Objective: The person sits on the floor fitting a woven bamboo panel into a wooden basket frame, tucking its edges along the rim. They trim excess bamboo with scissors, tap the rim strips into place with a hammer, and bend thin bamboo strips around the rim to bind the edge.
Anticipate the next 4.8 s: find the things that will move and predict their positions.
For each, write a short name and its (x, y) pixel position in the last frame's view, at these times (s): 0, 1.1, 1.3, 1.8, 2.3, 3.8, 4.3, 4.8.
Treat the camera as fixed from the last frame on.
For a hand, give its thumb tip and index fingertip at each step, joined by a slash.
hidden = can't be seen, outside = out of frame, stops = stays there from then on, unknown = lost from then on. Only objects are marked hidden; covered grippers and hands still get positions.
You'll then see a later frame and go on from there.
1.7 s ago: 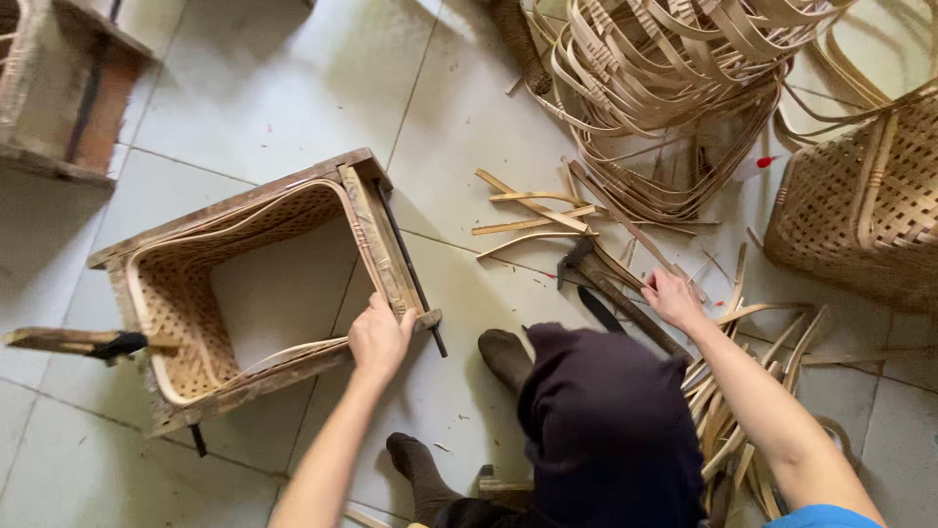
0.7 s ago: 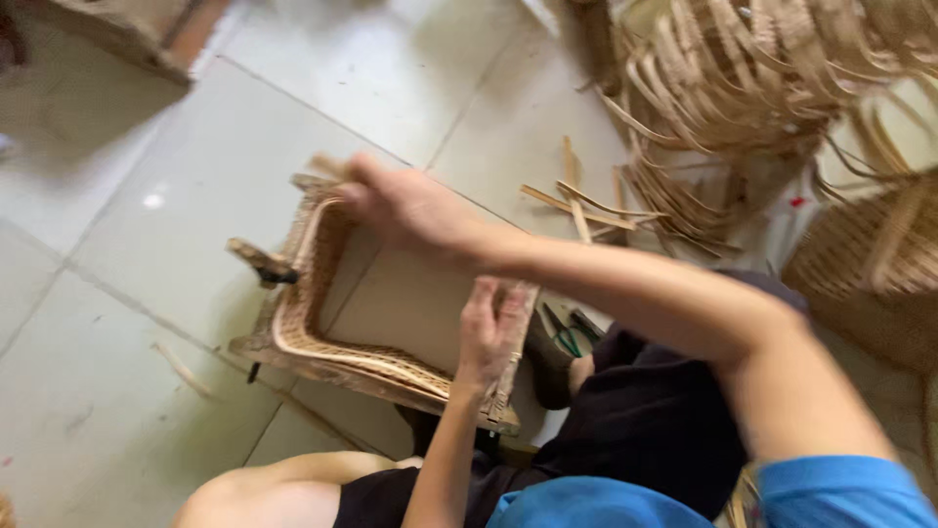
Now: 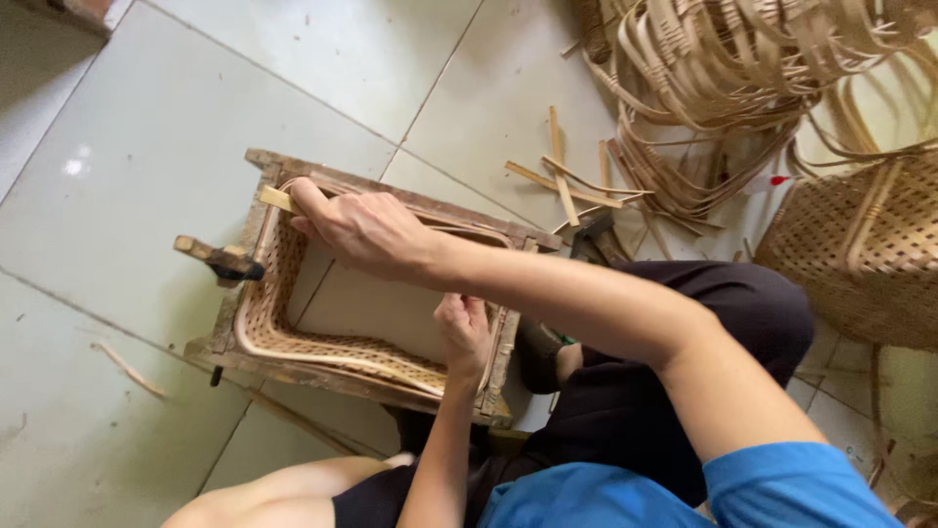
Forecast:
thin bamboo strip: (281, 201) (390, 254) (395, 261) (382, 233) stops
thin bamboo strip: hidden hidden hidden (668, 289) (690, 260) (254, 266) (251, 278) (514, 271)
left hand: (474, 283)/(472, 268) (439, 267)/(446, 280) (468, 337)/(465, 332) (402, 377)/(417, 370) (456, 347)/(446, 325) (447, 331)/(443, 320) (443, 326)/(444, 321) (487, 312)/(485, 305)
right hand: (300, 220)/(320, 212) (448, 157)/(436, 137) (597, 182)/(597, 174) (604, 260)/(618, 252) (727, 286)/(728, 275) (265, 295)/(296, 284) (290, 301)/(286, 280) (313, 287)/(300, 264)

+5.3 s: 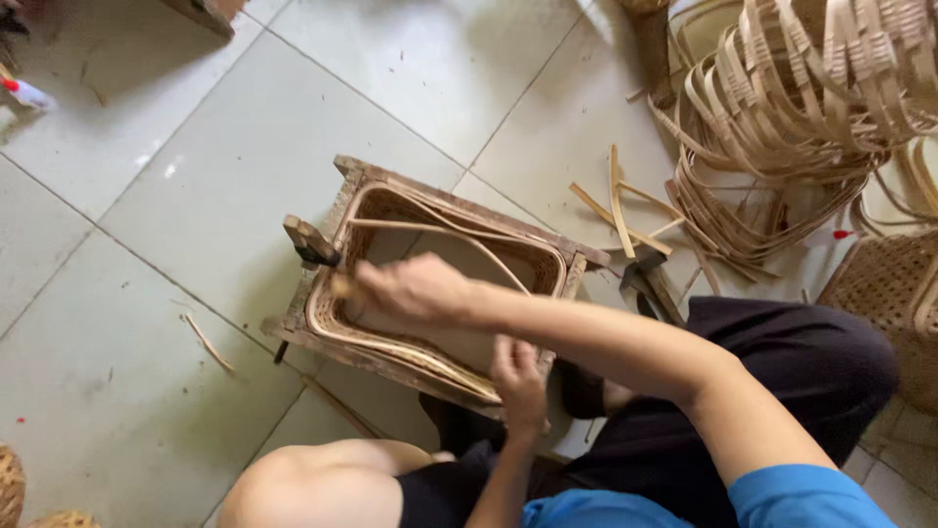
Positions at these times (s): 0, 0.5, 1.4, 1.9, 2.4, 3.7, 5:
wooden frame with woven bamboo basket: (432, 293) (432, 293) (432, 293) (432, 293) (432, 293) (407, 233) (410, 282)
thin bamboo strip: (346, 286) (314, 270) (332, 264) (330, 280) (426, 282) (462, 231) (462, 231)
hammer with wooden handle: (651, 289) (651, 289) (651, 289) (651, 289) (651, 289) hidden (578, 235)
left hand: (529, 336)/(528, 333) (491, 343)/(494, 328) (476, 316)/(473, 311) (474, 316)/(470, 312) (465, 291)/(469, 290) (423, 328)/(429, 281) (355, 247)/(355, 236)
right hand: (358, 294)/(375, 285) (327, 291)/(347, 278) (360, 278)/(354, 261) (359, 286)/(355, 269) (399, 238)/(390, 225) (528, 260)/(500, 257) (562, 253)/(569, 247)

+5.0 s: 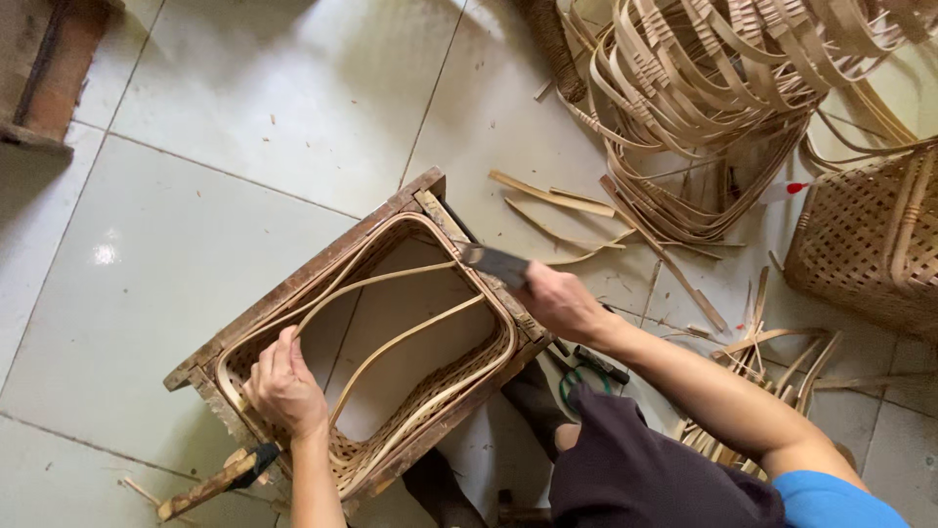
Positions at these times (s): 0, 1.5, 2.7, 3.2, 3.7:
wooden frame with woven bamboo basket: (366, 352) (358, 353) (354, 352) (368, 338) (371, 333)
hammer with wooden handle: (520, 276) (590, 321) (586, 309) (575, 279) (492, 210)
left hand: (293, 340)/(289, 328) (466, 429)/(437, 392) (460, 422)/(434, 388) (413, 347)/(387, 316) (355, 265)/(310, 230)
right hand: (514, 283)/(520, 273) (561, 289)/(566, 268) (522, 323)/(482, 312) (536, 305)/(494, 283) (501, 223)/(490, 185)

